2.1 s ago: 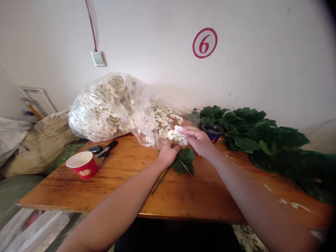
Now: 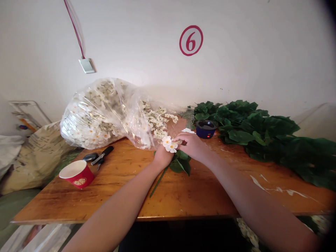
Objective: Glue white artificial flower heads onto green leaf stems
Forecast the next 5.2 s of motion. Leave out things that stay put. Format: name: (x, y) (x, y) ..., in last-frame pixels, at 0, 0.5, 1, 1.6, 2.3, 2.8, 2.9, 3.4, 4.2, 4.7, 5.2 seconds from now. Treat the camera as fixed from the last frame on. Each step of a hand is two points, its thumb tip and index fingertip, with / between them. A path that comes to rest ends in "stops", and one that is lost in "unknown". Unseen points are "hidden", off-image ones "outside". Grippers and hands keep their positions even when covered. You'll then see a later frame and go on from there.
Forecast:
green leafy stem with white blossoms: (179, 160) (180, 157) (181, 158) (181, 156) (186, 157) (187, 157) stops
white artificial flower cluster: (170, 144) (189, 120) (204, 120) (206, 118) (190, 133) (191, 135) (191, 135) (191, 135) (192, 136) (189, 136) (188, 136)
left hand: (174, 146)/(177, 144) (176, 148)/(174, 145) (173, 149)/(175, 146) (174, 148)/(176, 144) (180, 151)/(181, 148) (181, 151)/(181, 149) (181, 151)/(181, 149) (181, 151)/(181, 149) (183, 152)/(183, 152) stops
right hand: (177, 145)/(172, 143) (192, 122)/(194, 121) (204, 120)/(208, 120) (208, 118)/(210, 118) (194, 134)/(196, 134) (192, 134)/(196, 135) (192, 134)/(196, 136) (192, 135)/(196, 135) (187, 145)/(189, 141) (186, 144)/(187, 141) (185, 146)/(186, 144)

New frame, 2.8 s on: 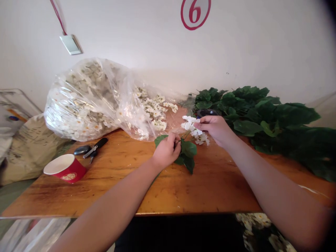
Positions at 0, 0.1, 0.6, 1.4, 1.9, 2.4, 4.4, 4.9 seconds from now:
white artificial flower cluster: (191, 125) (191, 126) (190, 125) (191, 127) (188, 127) (188, 127) (171, 125) (168, 126)
left hand: (179, 144)/(179, 141) (179, 144)/(179, 141) (180, 143)/(179, 141) (181, 145)/(181, 145) (180, 145)/(181, 144) (179, 145)/(180, 144) (174, 141)/(173, 136) (174, 141)/(174, 137)
right hand: (193, 125)/(196, 126) (192, 125)/(196, 126) (192, 125)/(196, 126) (186, 137)/(188, 132) (185, 136)/(186, 133) (184, 137)/(185, 136) unknown

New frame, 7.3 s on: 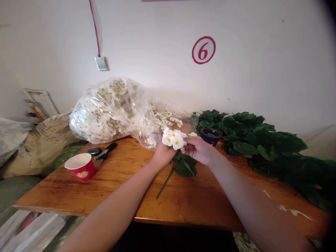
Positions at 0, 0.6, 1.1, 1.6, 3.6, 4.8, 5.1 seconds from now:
green leafy stem with white blossoms: (184, 161) (183, 163) (184, 164) (187, 159) (177, 133) (172, 144) (172, 146)
white artificial flower cluster: (174, 139) (175, 142) (174, 145) (208, 123) (215, 121) (213, 121) (220, 119)
left hand: (179, 147)/(181, 140) (175, 147)/(177, 148) (176, 150)/(175, 153) (183, 148)/(180, 147) (175, 138)/(173, 143) (158, 135)/(157, 133) (182, 148)/(181, 146)
right hand: (182, 140)/(181, 142) (177, 150)/(175, 136) (177, 150)/(171, 145) (207, 122)/(210, 124) (217, 119)/(219, 122) (214, 119)/(215, 122) (219, 117)/(221, 120)

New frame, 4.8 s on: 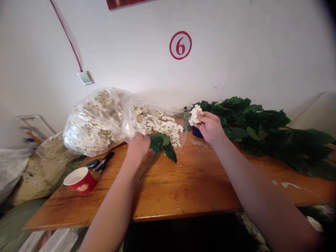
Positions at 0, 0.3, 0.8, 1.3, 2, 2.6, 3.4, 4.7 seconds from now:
green leafy stem with white blossoms: (163, 143) (163, 146) (166, 150) stops
white artificial flower cluster: (195, 115) (201, 112) (200, 114) (201, 120) (201, 117) (204, 121) (189, 139) (191, 140)
left hand: (148, 138)/(146, 137) (172, 146)/(171, 144) (169, 145)/(168, 149) (170, 146)/(168, 150) (170, 145)/(168, 150) (170, 146)/(168, 149) (173, 151)/(172, 152) (174, 151)/(174, 152)
right hand: (195, 113)/(197, 116) (200, 110)/(202, 112) (199, 117)/(201, 115) (198, 121)/(199, 116) (197, 117)/(200, 112) (201, 121)/(203, 118) (188, 137)/(191, 138) (190, 137)/(192, 138)

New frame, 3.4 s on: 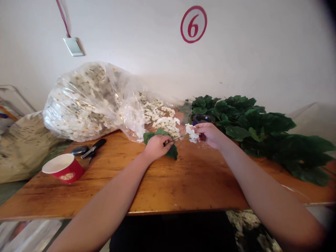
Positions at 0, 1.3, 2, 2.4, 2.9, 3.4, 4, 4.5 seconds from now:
right hand: (191, 130)/(194, 132) (193, 131)/(195, 132) (194, 131)/(196, 131) (194, 131)/(196, 132) (194, 131)/(196, 133) (195, 132)/(195, 133) (191, 127)/(189, 128) (184, 141)/(184, 135)

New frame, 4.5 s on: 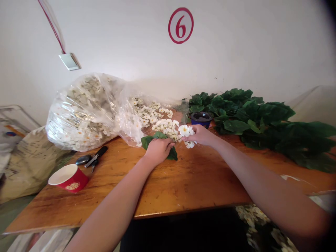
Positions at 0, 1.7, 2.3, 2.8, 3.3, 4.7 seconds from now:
green leafy stem with white blossoms: (165, 144) (167, 145) (166, 143) (169, 151) (169, 151) (171, 147)
white artificial flower cluster: (187, 134) (192, 140) (194, 140) (194, 143) (195, 145) (192, 141)
left hand: (174, 144)/(170, 148) (168, 148)/(162, 135) (159, 136)/(158, 134) (168, 140)/(168, 140) (167, 152)/(166, 150) (166, 137)/(163, 142)
right hand: (182, 141)/(182, 135) (189, 144)/(185, 142) (193, 144)/(190, 142) (194, 147)/(192, 145) (197, 148)/(193, 146) (193, 147)/(189, 143)

